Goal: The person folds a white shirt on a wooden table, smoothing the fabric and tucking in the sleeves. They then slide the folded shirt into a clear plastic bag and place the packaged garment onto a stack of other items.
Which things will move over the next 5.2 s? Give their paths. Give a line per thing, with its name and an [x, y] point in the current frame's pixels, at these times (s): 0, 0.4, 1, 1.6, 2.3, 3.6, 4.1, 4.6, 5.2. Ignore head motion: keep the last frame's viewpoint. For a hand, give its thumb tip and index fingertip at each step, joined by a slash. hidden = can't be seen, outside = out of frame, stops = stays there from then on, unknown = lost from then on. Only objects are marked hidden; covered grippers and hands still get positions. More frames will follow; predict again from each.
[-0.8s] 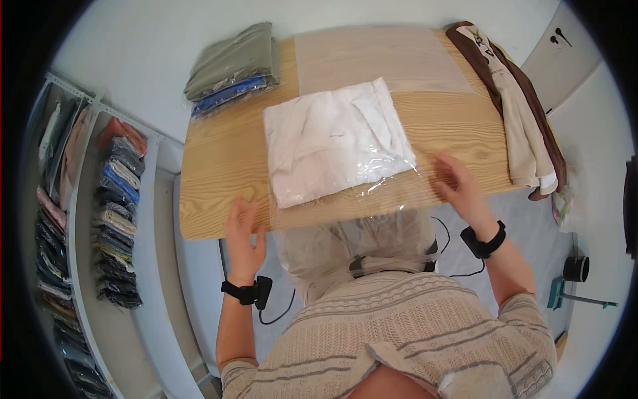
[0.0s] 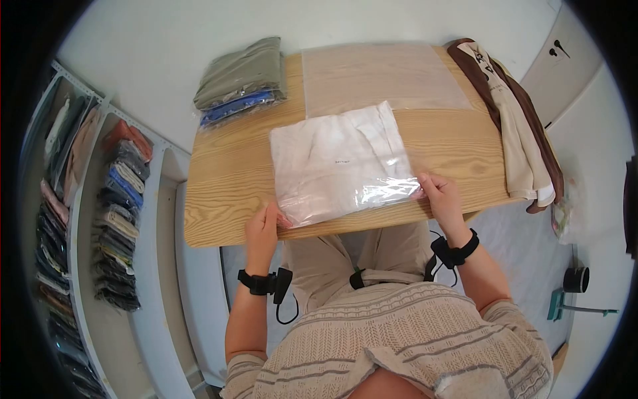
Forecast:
folded white shirt in clear plastic bag: [342, 166] [340, 164] [336, 163] [338, 158] hidden [343, 154] [344, 156] [342, 154] [361, 197]
left hand: [273, 205]/[284, 219] [276, 199]/[280, 212] [277, 195]/[281, 207] [329, 176]/[326, 139] unknown
right hand: [419, 177]/[415, 192] [421, 169]/[417, 188] [376, 173]/[374, 149] [340, 177]/[330, 151] unknown

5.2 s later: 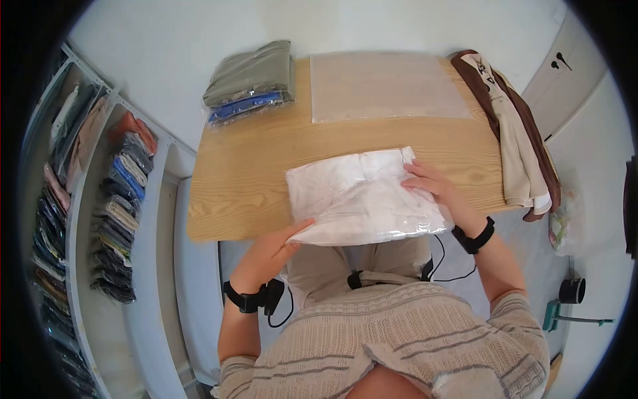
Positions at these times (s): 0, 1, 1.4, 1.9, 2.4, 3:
folded white shirt in clear plastic bag: [363, 198] [359, 179] [358, 178] [357, 181] [282, 79] [245, 69]
left hand: [299, 246]/[307, 222] [289, 180]/[298, 180] [301, 192]/[303, 189] [313, 186]/[314, 180] [225, 76]/[227, 70] [242, 84]/[241, 87]
right hand: [422, 200]/[407, 181] [425, 156]/[411, 158] [417, 181]/[411, 166] [421, 178]/[418, 165] [433, 187]/[432, 181] [429, 190]/[429, 185]

